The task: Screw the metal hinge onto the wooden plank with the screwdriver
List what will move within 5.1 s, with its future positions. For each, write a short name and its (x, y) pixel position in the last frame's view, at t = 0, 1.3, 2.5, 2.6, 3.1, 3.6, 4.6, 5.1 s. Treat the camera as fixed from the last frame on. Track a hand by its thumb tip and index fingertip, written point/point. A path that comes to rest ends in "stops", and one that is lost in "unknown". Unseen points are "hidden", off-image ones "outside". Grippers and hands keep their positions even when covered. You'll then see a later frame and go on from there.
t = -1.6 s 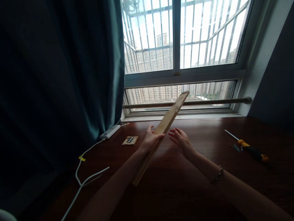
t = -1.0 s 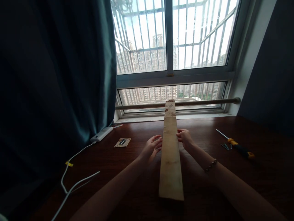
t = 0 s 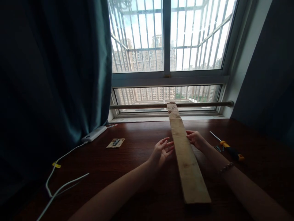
small wooden block: (115, 143) (123, 141) (166, 130) (165, 130) (162, 130) (158, 131) (163, 129) (164, 130)
metal hinge: (115, 142) (121, 140) (167, 128) (165, 129) (163, 131) (167, 129) (175, 125) (172, 129)
left hand: (168, 140)/(168, 138) (126, 141)/(117, 141) (161, 129)/(162, 129) (161, 130)/(163, 130) (164, 135)/(163, 133) (162, 134)/(159, 132) (167, 131)/(165, 128) (170, 134)/(168, 132)
right hand: (188, 138)/(182, 132) (170, 149)/(165, 145) (168, 132)/(168, 128) (167, 133)/(167, 129) (163, 133)/(167, 131) (168, 130)/(171, 130) (177, 126)/(177, 124) (174, 130)/(173, 126)

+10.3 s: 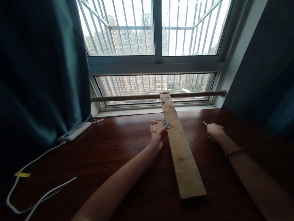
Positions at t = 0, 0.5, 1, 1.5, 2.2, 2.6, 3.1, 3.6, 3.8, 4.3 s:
metal screw: hidden hidden (178, 116) (167, 120) stops
right hand: (210, 130)/(209, 132) (206, 131)/(206, 130) (178, 118)/(176, 115) (168, 120)/(166, 118) (166, 121)/(166, 122) stops

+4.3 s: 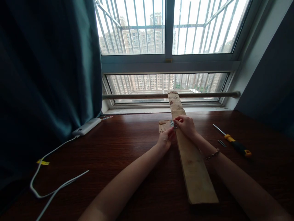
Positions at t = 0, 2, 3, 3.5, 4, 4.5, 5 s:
yellow and black screwdriver: (233, 141) (191, 148) (156, 131) (154, 129) (153, 127) (148, 100) (156, 101)
left hand: (174, 127)/(172, 127) (191, 141)/(204, 137) (162, 129)/(160, 128) unknown

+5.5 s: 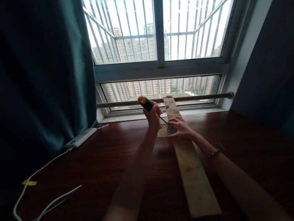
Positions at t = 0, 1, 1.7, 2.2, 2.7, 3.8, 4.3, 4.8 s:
yellow and black screwdriver: (153, 109) (162, 108) (163, 108) (165, 109) (165, 107) (163, 107) (163, 106) (143, 97)
left hand: (159, 106)/(154, 107) (170, 109)/(161, 107) (173, 104)/(161, 102) (173, 109)/(167, 104) (172, 104)/(166, 100) (167, 107)/(165, 99) (167, 105)/(162, 93) (145, 91)/(133, 82)

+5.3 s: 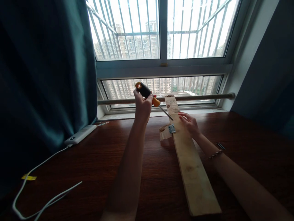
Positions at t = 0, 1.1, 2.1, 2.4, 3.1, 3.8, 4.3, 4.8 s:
yellow and black screwdriver: (153, 99) (161, 106) (167, 105) (165, 103) (166, 105) (169, 107) (172, 108) (172, 106)
left hand: (153, 94)/(144, 87) (165, 97)/(156, 94) (174, 99)/(164, 93) (169, 95)/(159, 90) (171, 97)/(163, 91) (178, 104)/(166, 89) (182, 104)/(171, 99) (179, 104)/(174, 100)
right hand: (180, 118)/(178, 115) (181, 119)/(180, 123) (181, 119)/(179, 123) unknown

